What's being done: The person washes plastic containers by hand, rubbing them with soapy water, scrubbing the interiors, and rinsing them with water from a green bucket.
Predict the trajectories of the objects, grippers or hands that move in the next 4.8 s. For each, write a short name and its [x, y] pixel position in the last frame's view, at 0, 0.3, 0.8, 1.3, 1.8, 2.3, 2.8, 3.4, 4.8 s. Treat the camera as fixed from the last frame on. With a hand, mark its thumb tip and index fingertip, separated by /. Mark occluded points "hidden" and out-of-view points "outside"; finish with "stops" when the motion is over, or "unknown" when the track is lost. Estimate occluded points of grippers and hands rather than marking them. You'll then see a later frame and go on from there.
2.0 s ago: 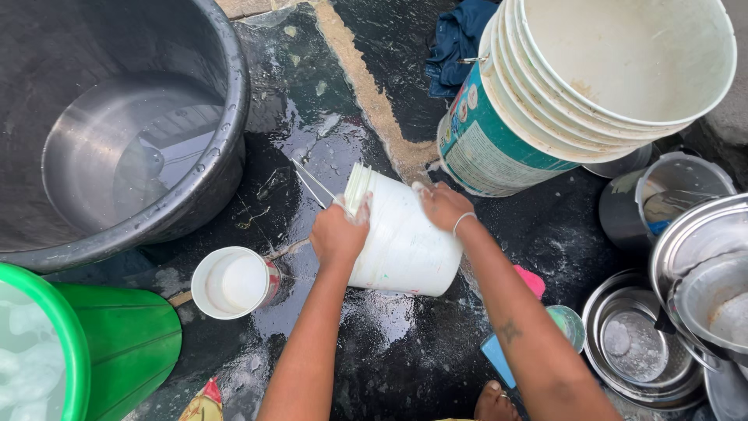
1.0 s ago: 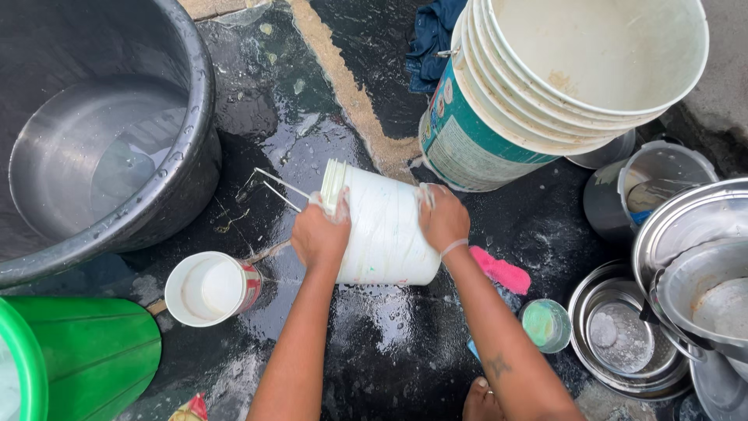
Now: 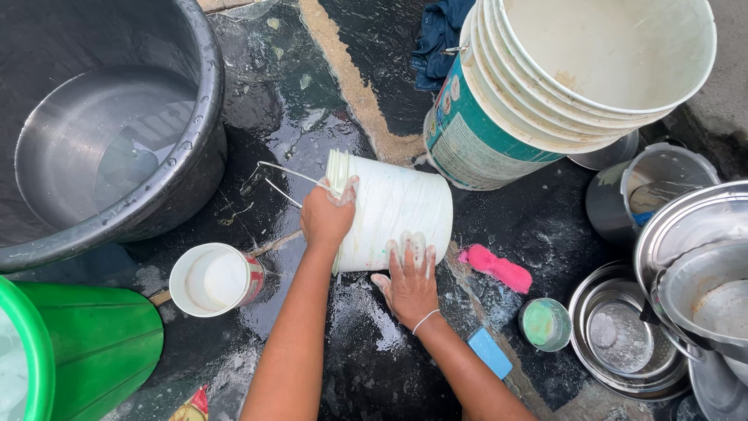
small white plastic bucket with wire handle: [389, 214] [390, 221] [396, 211] [390, 248] [394, 241] [393, 238] [400, 228] [397, 256] [380, 218]
soapy pale green scrub pad: [410, 246] [397, 244] [375, 240] hidden hidden hidden [369, 239] hidden [424, 229]
left hand: [356, 184]/[339, 193] [364, 199]/[341, 206] [362, 175]/[342, 187] [364, 264]/[351, 246] [361, 232]/[339, 203] [344, 219]/[338, 225] [357, 193]/[349, 201] [364, 231]/[337, 216] [364, 162]/[341, 156]
right hand: [376, 273]/[394, 237] [403, 208]/[406, 179] [351, 274]/[355, 235] [355, 193]/[354, 181] [345, 293]/[345, 264] [385, 197]/[392, 176] [349, 274]/[351, 244] [434, 213]/[432, 204] [398, 257]/[408, 224]

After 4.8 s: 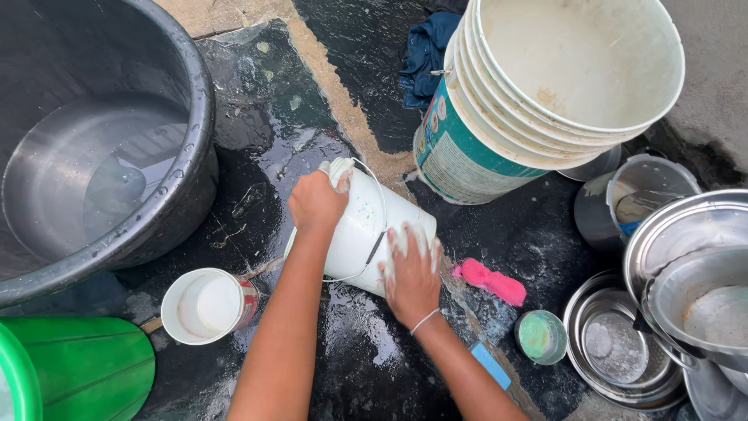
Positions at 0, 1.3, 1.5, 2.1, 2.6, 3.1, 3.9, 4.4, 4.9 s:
small white plastic bucket with wire handle: [367, 230] [362, 243] [367, 228] [364, 246] [364, 234] [361, 251] [353, 284] [356, 229] [357, 235]
soapy pale green scrub pad: [409, 240] [376, 244] [371, 245] [384, 238] [394, 233] hidden hidden [339, 254] [343, 234]
left hand: [349, 177]/[327, 172] [340, 194]/[319, 185] [343, 180]/[323, 172] [336, 203]/[315, 193] [341, 189]/[319, 179] [330, 207]/[307, 201] [297, 280]/[303, 270] [311, 226]/[305, 229] [311, 235]/[303, 225]
right hand: [385, 268]/[393, 236] [359, 203]/[381, 183] [344, 289]/[346, 245] [362, 204]/[381, 184] [363, 281]/[381, 237] [380, 232]/[395, 213] [322, 290]/[334, 218] [333, 300]/[324, 266] [347, 192]/[367, 184]

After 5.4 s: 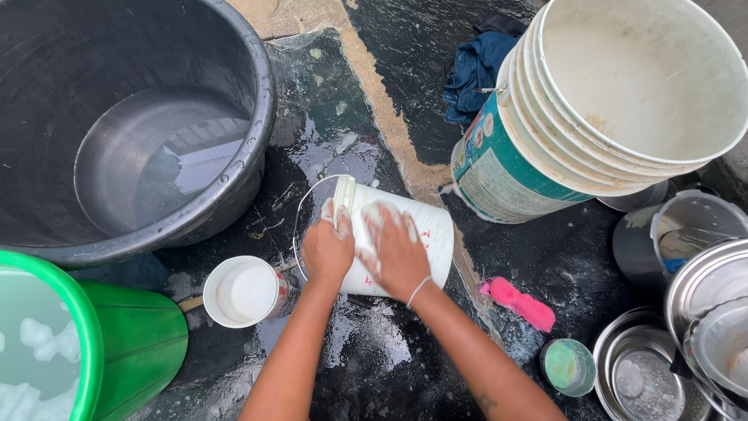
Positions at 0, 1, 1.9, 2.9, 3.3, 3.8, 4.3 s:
small white plastic bucket with wire handle: [393, 240] [391, 238] [390, 249] [381, 267] [384, 255] [380, 257] [388, 252]
soapy pale green scrub pad: [379, 220] hidden hidden [401, 263] [436, 222] [397, 236] [359, 249]
left hand: [345, 214]/[332, 204] [360, 206]/[337, 197] [358, 232]/[338, 216] [311, 256]/[323, 260] [321, 235]/[328, 245] [345, 234]/[339, 219] [338, 235]/[341, 218]
right hand: [361, 255]/[369, 217] [421, 204]/[427, 207] [420, 217]/[429, 217] [375, 317]/[388, 262] [415, 257]/[426, 214] [414, 261]/[416, 218] [350, 308]/[350, 259]

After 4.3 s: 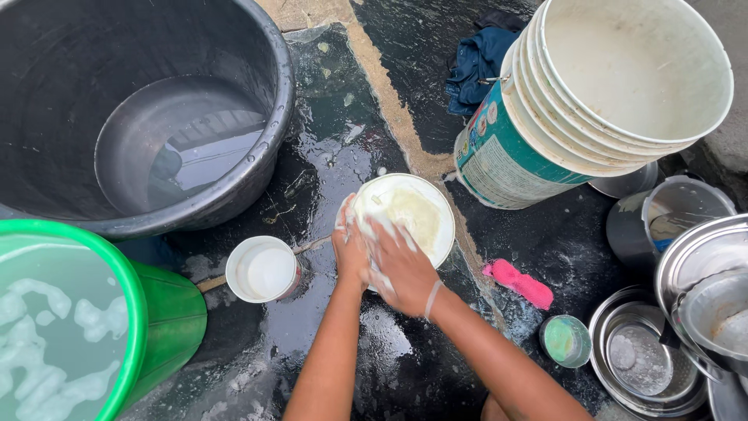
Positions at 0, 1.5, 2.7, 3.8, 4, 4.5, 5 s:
small white plastic bucket with wire handle: [400, 228] [402, 225] [402, 219] [378, 222] [409, 224] [400, 215] [407, 215]
soapy pale green scrub pad: [374, 222] hidden [421, 224] hidden hidden [402, 271] [402, 280]
left hand: [352, 211]/[355, 196] [359, 211]/[357, 191] [353, 205]/[353, 191] [306, 226]/[308, 212] [315, 236]/[309, 221] [382, 210]/[357, 175] [426, 204]/[427, 170]
right hand: [365, 277]/[365, 232] [387, 212]/[410, 167] [411, 255]/[409, 217] [445, 229]/[438, 222] [452, 236]/[455, 215] [386, 275]/[391, 267] [388, 294]/[398, 265]

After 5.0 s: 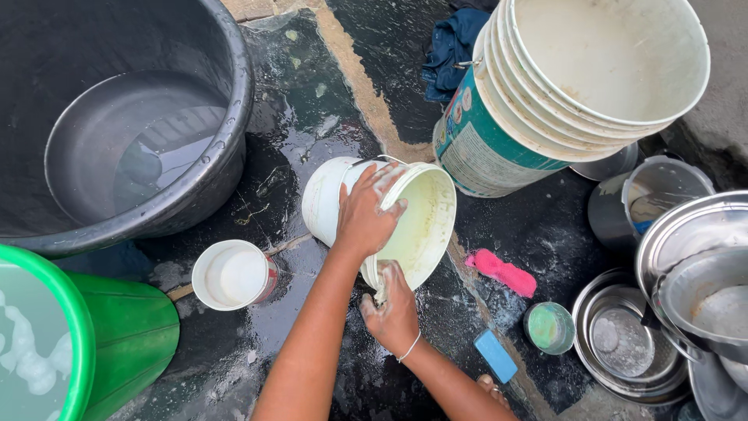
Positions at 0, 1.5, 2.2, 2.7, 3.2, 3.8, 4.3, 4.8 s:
small white plastic bucket with wire handle: [382, 218] [380, 221] [374, 228] [376, 225] [376, 233] stops
soapy pale green scrub pad: [382, 284] [449, 284] [442, 291] [479, 317] [421, 224] [433, 225] [392, 287] hidden
left hand: [402, 205]/[402, 170] [370, 209]/[374, 171] [350, 221]/[353, 180] [355, 220]/[359, 180] [377, 225]/[385, 187] [382, 224]/[394, 187] [379, 225]/[390, 191] [381, 230]/[394, 197]
right hand: [368, 299]/[377, 269] [445, 288]/[449, 277] [442, 300]/[437, 282] [473, 322]/[486, 303] [404, 263]/[394, 238] [441, 253]/[422, 229] [410, 315]/[381, 284] [352, 302]/[346, 269]

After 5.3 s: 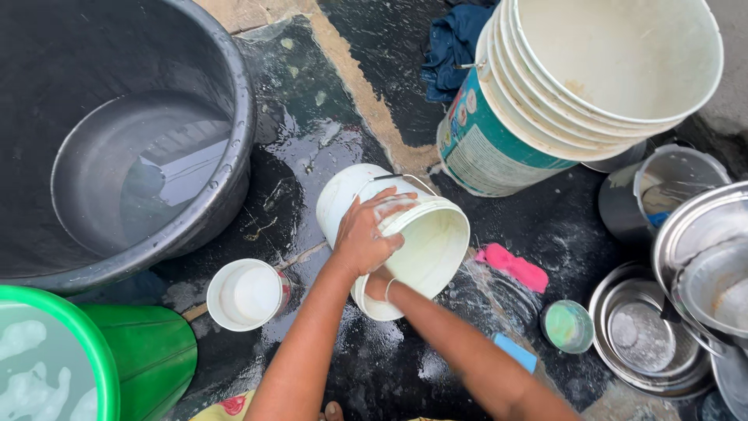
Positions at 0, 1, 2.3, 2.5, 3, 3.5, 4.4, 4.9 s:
small white plastic bucket with wire handle: [395, 236] [392, 229] [391, 221] [395, 227] [394, 234] [391, 230] [399, 231] [397, 235]
soapy pale green scrub pad: hidden hidden hidden hidden [414, 231] [405, 252] [385, 305] [366, 286]
left hand: [398, 240]/[411, 204] [384, 227]/[395, 185] [386, 219]/[395, 181] [391, 227]/[404, 192] [396, 233]/[407, 197] [386, 229]/[397, 193] [387, 221]/[398, 186] [391, 224]/[401, 189]
right hand: [372, 247]/[378, 214] [378, 232]/[372, 209] [379, 229]/[373, 209] [381, 228]/[376, 205] [394, 263]/[393, 253] [345, 260]/[349, 233] [368, 306]/[366, 280] [350, 304]/[355, 281]

